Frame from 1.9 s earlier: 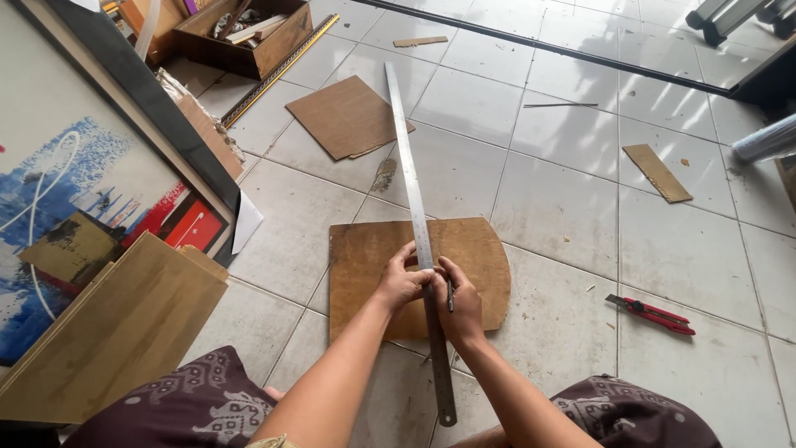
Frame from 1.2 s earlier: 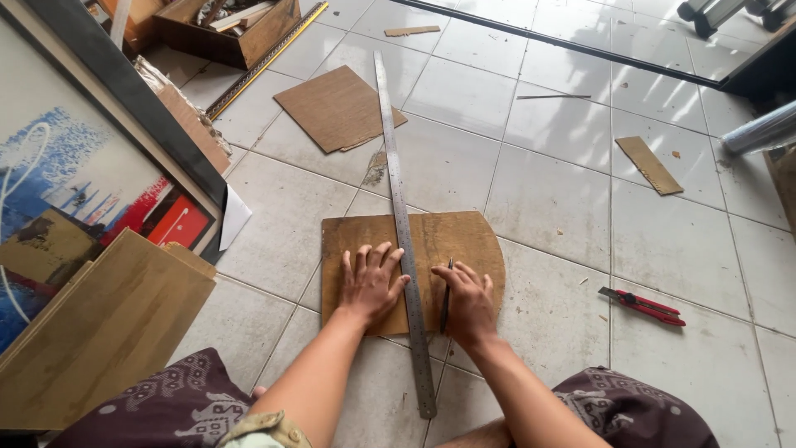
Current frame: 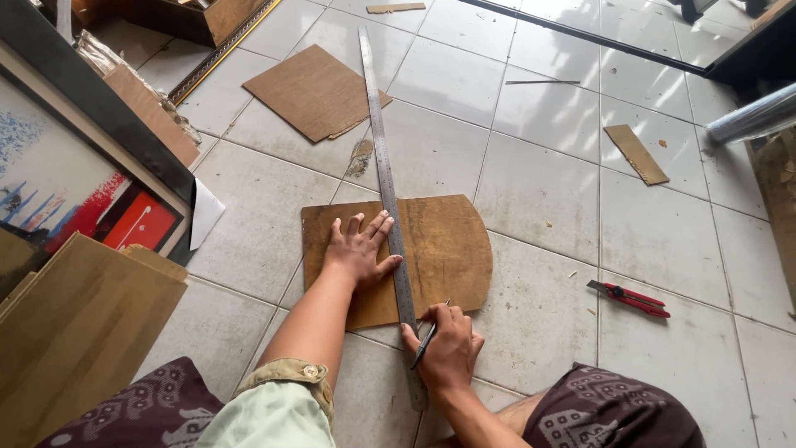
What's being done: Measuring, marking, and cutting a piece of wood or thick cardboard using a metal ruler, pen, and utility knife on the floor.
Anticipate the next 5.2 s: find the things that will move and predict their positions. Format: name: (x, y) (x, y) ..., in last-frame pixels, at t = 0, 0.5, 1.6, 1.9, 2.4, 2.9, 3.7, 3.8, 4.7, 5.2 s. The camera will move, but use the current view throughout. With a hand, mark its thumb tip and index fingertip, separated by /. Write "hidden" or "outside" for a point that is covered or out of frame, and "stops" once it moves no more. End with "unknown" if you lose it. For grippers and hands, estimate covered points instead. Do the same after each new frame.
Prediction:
long metal ruler: (392, 221) (396, 229) (396, 227) (408, 218) (519, 174) (536, 186) (510, 208) (508, 208) (498, 214) (501, 212)
black pen: (427, 341) (425, 352) (423, 348) (446, 332) (606, 310) (612, 236) (549, 208) (546, 209) (542, 223) (546, 215)
left hand: (400, 257)/(387, 218) (402, 281)/(393, 218) (402, 280)/(391, 215) (416, 243)/(389, 202) (497, 125)/(492, 132) (527, 177)/(513, 170) (306, 230)/(308, 232) (300, 214)/(291, 216) (320, 201)/(282, 216) (320, 198)/(283, 213)
right hand: (405, 327)/(423, 319) (408, 343)/(420, 326) (405, 340)/(418, 319) (424, 332)/(445, 300) (577, 273)/(593, 262) (596, 230)/(606, 216) (511, 202)/(526, 217) (509, 206)/(526, 219) (510, 213)/(528, 216) (516, 202)/(527, 220)

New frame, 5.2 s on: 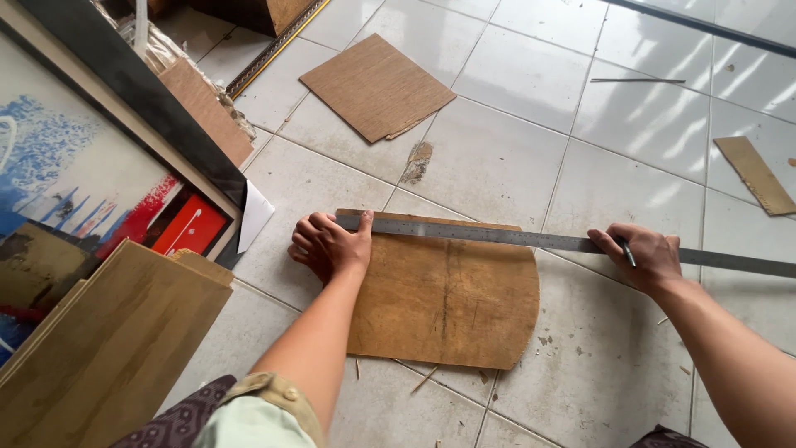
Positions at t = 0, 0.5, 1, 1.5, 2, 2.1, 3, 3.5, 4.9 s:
long metal ruler: (572, 244) (600, 323) (590, 358) (585, 356) (584, 361) (582, 362) (575, 363) (584, 368) (484, 235)
black pen: (627, 251) (676, 323) (658, 358) (648, 352) (662, 360) (656, 361) (610, 349) (575, 359) (469, 161)
brown board with one rounded end: (435, 290) (435, 290) (435, 290) (435, 290) (435, 290) (435, 290) (435, 290) (435, 290) (440, 269)
left hand: (370, 211)/(331, 224) (336, 297)/(311, 320) (357, 318)/(311, 333) (343, 321)/(318, 338) (337, 327)/(315, 342) (335, 329)/(316, 342) (331, 330)/(315, 338) (333, 333)/(316, 340) (444, 255)/(445, 230)
right hand: (590, 233)/(602, 254) (625, 304)/(637, 321) (613, 342)/(630, 354) (602, 342)/(622, 345) (610, 348)/(628, 354) (605, 350)/(623, 355) (572, 301)/(552, 307) (539, 370)/(540, 335) (469, 164)/(488, 145)

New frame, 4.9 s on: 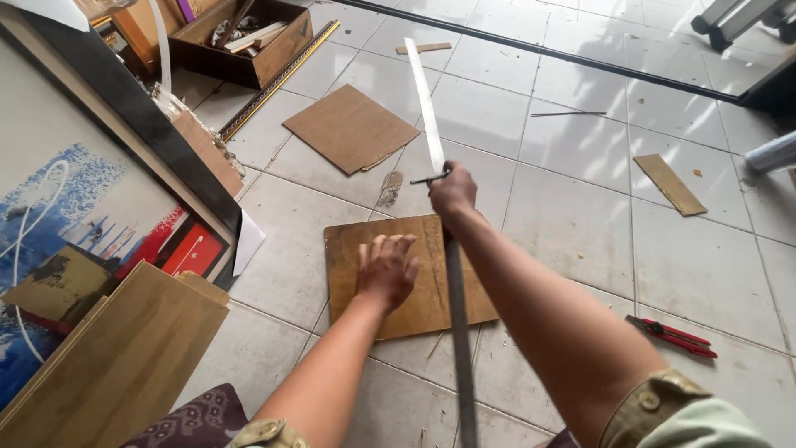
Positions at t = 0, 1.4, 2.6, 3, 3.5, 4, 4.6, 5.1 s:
long metal ruler: (450, 243) (417, 251) stops
black pen: (430, 179) (431, 347) (431, 340) stops
right hand: (431, 181)/(445, 165) (421, 355)/(431, 324) (421, 340)/(433, 322) stops

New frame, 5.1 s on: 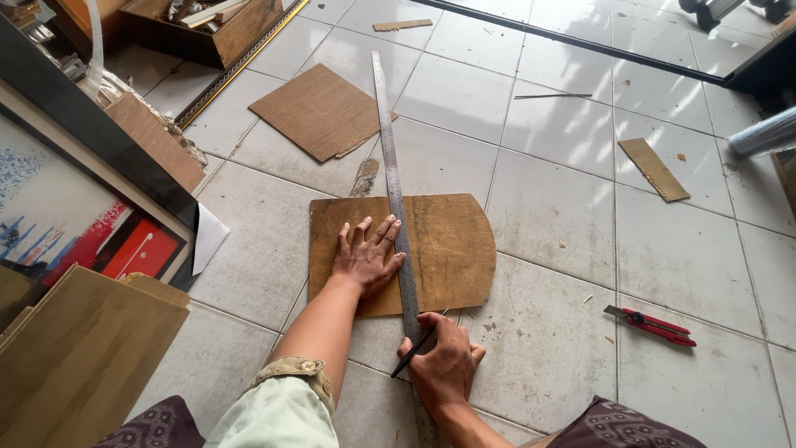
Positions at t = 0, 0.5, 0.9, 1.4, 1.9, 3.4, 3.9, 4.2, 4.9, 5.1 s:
long metal ruler: (402, 239) (402, 242) (403, 245) (401, 256) (404, 252) (406, 256) (402, 253) (402, 254) (402, 238) (402, 236)
black pen: (417, 347) (418, 348) (418, 348) (483, 378) stops
red utility knife: (653, 325) (653, 325) (653, 325) (653, 325) (640, 308) (412, 240) (417, 306) (421, 344) (417, 192) (404, 190)
left hand: (403, 255)/(395, 221) (406, 258)/(396, 222) (409, 284)/(396, 222) (404, 295)/(395, 222) (409, 286)/(397, 223) (399, 276)/(399, 224) (401, 282)/(396, 224) (403, 299)/(397, 224) (399, 271)/(399, 221) (396, 266)/(402, 218)
right hand: (407, 340)/(420, 319) (409, 343)/(421, 319) (407, 340)/(421, 317) (503, 363)/(475, 331) (640, 323)/(654, 313) (411, 261)/(422, 263) (419, 323)/(429, 322) (431, 354)/(437, 366) (419, 206)/(421, 220) (404, 205)/(410, 216)

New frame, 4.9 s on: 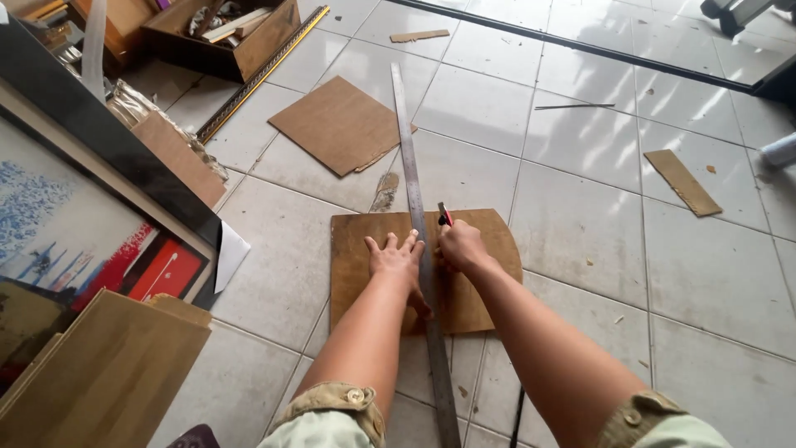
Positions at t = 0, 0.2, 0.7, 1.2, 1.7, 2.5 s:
long metal ruler: (425, 264) (425, 262) (426, 278) (424, 278) (423, 267) (429, 283)
red utility knife: (445, 220) (432, 217) (451, 360) (461, 417) (446, 221) (457, 379)
left hand: (422, 300)/(422, 245) (419, 294)/(425, 242) (415, 302)/(421, 249) (426, 326)/(419, 244) (420, 304)/(422, 247) (418, 306)/(424, 253)
right hand: (442, 229)/(443, 243) (426, 228)/(432, 238) (448, 357)/(453, 365) (466, 412)/(472, 423) (435, 229)/(443, 239) (461, 378)/(464, 383)

